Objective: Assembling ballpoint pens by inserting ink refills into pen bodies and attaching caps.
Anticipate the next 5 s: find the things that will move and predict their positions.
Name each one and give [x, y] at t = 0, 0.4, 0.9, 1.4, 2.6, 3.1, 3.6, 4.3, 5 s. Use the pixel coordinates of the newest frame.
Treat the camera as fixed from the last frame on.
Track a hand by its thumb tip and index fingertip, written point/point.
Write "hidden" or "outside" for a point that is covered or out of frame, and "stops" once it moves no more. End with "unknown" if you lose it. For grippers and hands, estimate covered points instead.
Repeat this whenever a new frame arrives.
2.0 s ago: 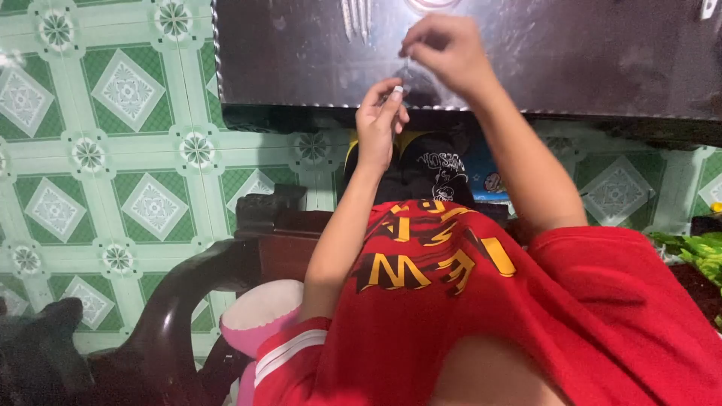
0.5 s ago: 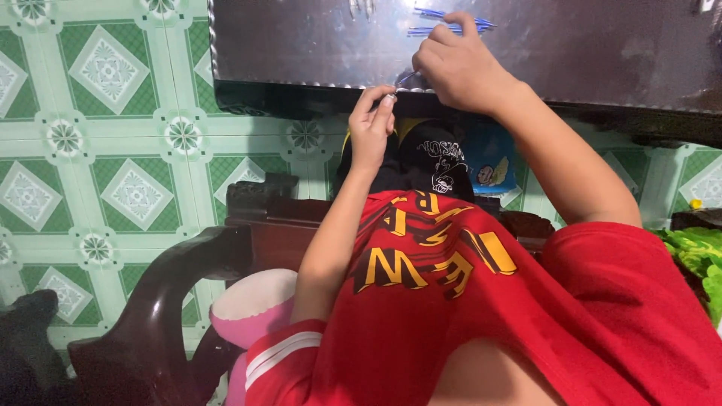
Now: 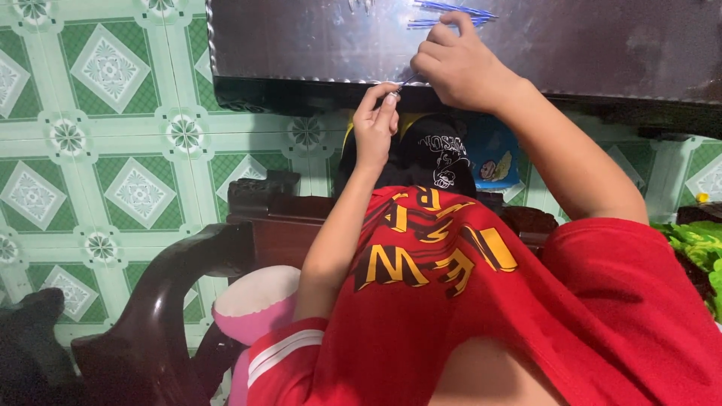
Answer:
clear pen barrel with white clip: [395, 97] [396, 96] [391, 96] hidden hidden hidden hidden [313, 160] [440, 141]
blue ink refill: [402, 86] [409, 85] [412, 82] [435, 70] [426, 43] [496, 51] [489, 95] [469, 131] [469, 129]
blue pen plunger cap: hidden hidden hidden hidden hidden [581, 33] [593, 67] [564, 99] [604, 68]
left hand: [392, 95]/[398, 89] [393, 94]/[401, 88] [389, 94]/[397, 89] [402, 97]/[409, 88] [400, 71]/[406, 73] [440, 78]/[431, 78] [423, 117]/[416, 114] [415, 135]/[422, 142] [463, 138]/[459, 140]
right hand: [429, 58]/[426, 65] [435, 60]/[429, 68] [437, 59]/[430, 67] [423, 80]/[424, 83] unknown

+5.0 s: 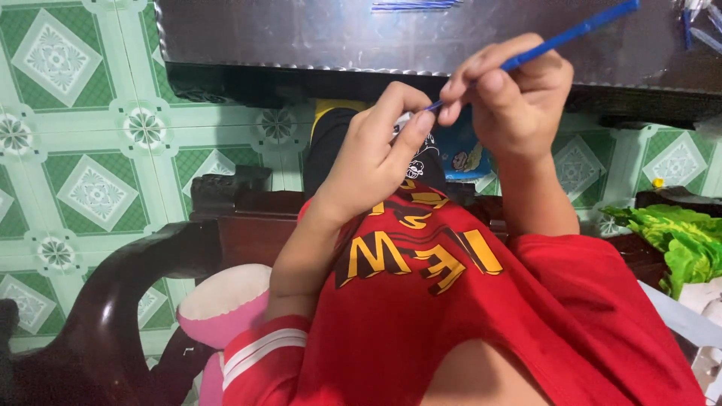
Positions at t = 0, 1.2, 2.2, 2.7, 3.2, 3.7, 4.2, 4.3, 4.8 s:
clear pen barrel with white clip: [404, 121] [419, 115] [410, 129] hidden hidden hidden hidden hidden hidden
blue pen plunger cap: [564, 39] [455, 76] [438, 95] hidden hidden hidden hidden hidden hidden
clear pen barrel with white clip: hidden hidden hidden hidden hidden outside [286, 18] [305, 43] [350, 75]
left hand: [427, 116]/[424, 120] [438, 121]/[435, 95] [404, 127]/[430, 91] [353, 31]/[337, 8] outside outside outside outside [312, 30]/[311, 24]
right hand: [484, 80]/[476, 71] [447, 76]/[443, 55] [433, 120]/[429, 60] unknown

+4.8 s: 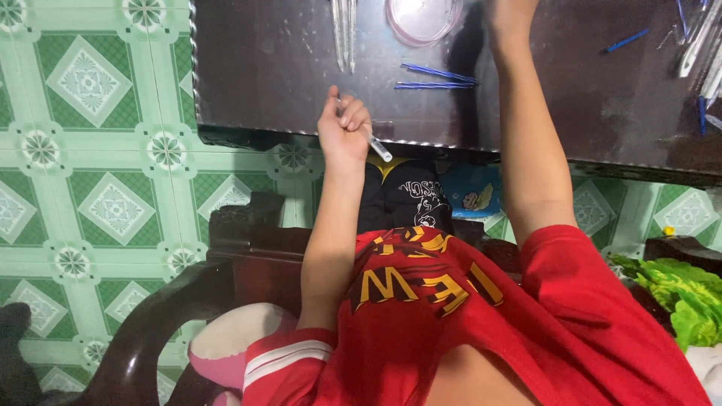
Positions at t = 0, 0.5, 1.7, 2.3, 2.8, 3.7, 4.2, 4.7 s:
clear pen barrel with white clip: [368, 136] [368, 116] [380, 125] [379, 111] [357, 120] [346, 122] [340, 130] [324, 184]
blue ink refill: hidden hidden hidden hidden [389, 131] [378, 159] [374, 157] [417, 211]
left hand: [334, 95]/[334, 91] [338, 95]/[332, 93] [331, 101]/[338, 100] [344, 105]/[341, 90] [304, 102]/[305, 95] [277, 97]/[277, 82] [271, 102]/[274, 91] [285, 159]/[298, 150]

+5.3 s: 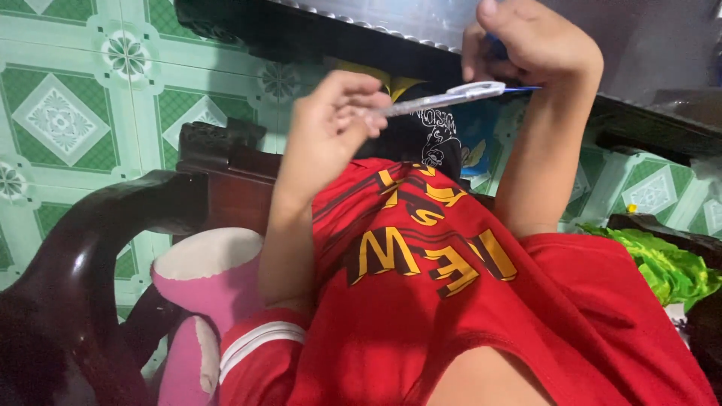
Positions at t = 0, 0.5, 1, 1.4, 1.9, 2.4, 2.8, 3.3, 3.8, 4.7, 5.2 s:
clear pen barrel with white clip: [429, 101] [474, 118] [433, 134] [399, 140] [397, 142] [449, 135] [467, 146] [473, 176] [467, 176] [471, 188] [477, 191]
blue ink refill: [508, 89] [467, 125] [425, 142] [413, 140] [402, 139] [485, 99] [510, 111] [538, 142] [535, 149] [470, 188] [476, 191]
blue pen plunger cap: [494, 45] [473, 69] [458, 86] [448, 97] [434, 109] [531, 101] [571, 111] [590, 119] [585, 128] [580, 142] [560, 156]
left hand: [374, 119]/[379, 86] [470, 136]/[500, 85] [441, 135]/[471, 93] [412, 130]/[430, 109] [401, 147]/[415, 112] [449, 153]/[463, 104] [463, 164]/[493, 115] [469, 192]/[506, 151] [460, 193]/[506, 156] [465, 199]/[506, 160] [476, 201]/[517, 164]
right hand: [481, 10]/[470, 77] [491, 42]/[478, 41] [504, 29]/[483, 32] [433, 103]/[426, 102] [413, 112]/[417, 106] [512, 92]/[496, 71] [544, 101]/[517, 86] [656, 87]/[569, 110] [651, 96]/[568, 116] [622, 123]/[535, 129] [625, 117]/[592, 120]

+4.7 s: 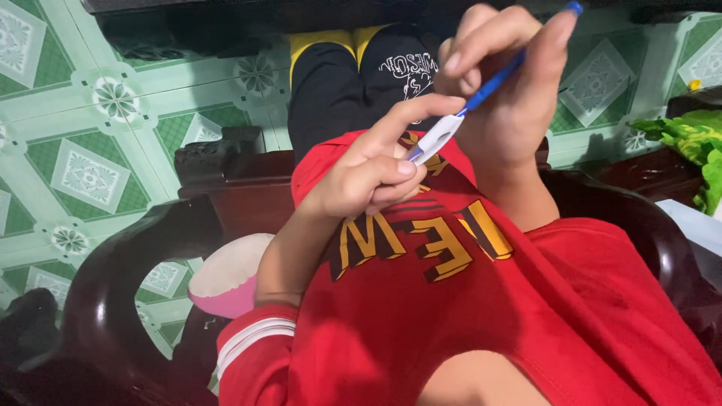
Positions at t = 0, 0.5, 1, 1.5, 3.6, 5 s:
blue ink refill: [419, 151] [427, 152] [418, 150] [399, 178] hidden hidden
blue pen plunger cap: [513, 65] [502, 87] [493, 79] [495, 97] hidden hidden
clear pen barrel with white clip: hidden hidden hidden hidden outside [290, 24]
left hand: [414, 167]/[454, 106] [425, 166]/[470, 106] [412, 160]/[468, 103] [415, 150]/[488, 97] outside [199, 9]/outside
right hand: [554, 25]/[461, 64] [562, 12]/[534, 26] [521, 63]/[546, 34] [517, 85]/[541, 79] outside unknown

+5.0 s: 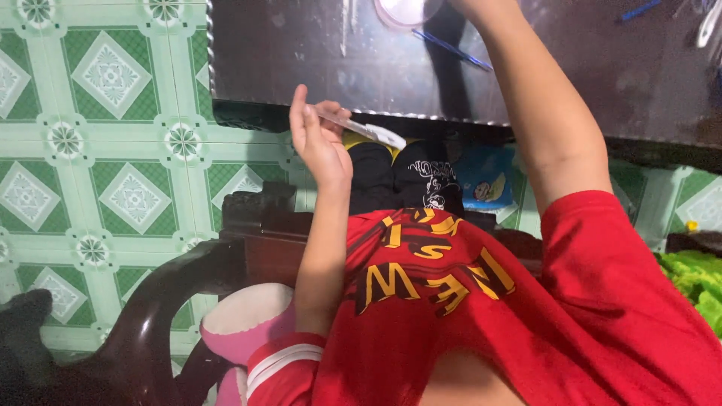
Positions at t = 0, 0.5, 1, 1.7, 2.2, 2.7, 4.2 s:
clear pen barrel with white clip: [361, 127] [346, 157] [362, 143] [398, 132] [402, 133] [393, 135] [371, 123]
blue ink refill: hidden hidden [451, 57] [457, 182] [473, 189] [455, 195] [366, 123]
left hand: [302, 108]/[299, 91] [356, 107]/[359, 98] [364, 87]/[360, 103] [385, 101]/[389, 116] [386, 103]/[391, 114] [377, 101]/[372, 119] [322, 96]/[326, 96]

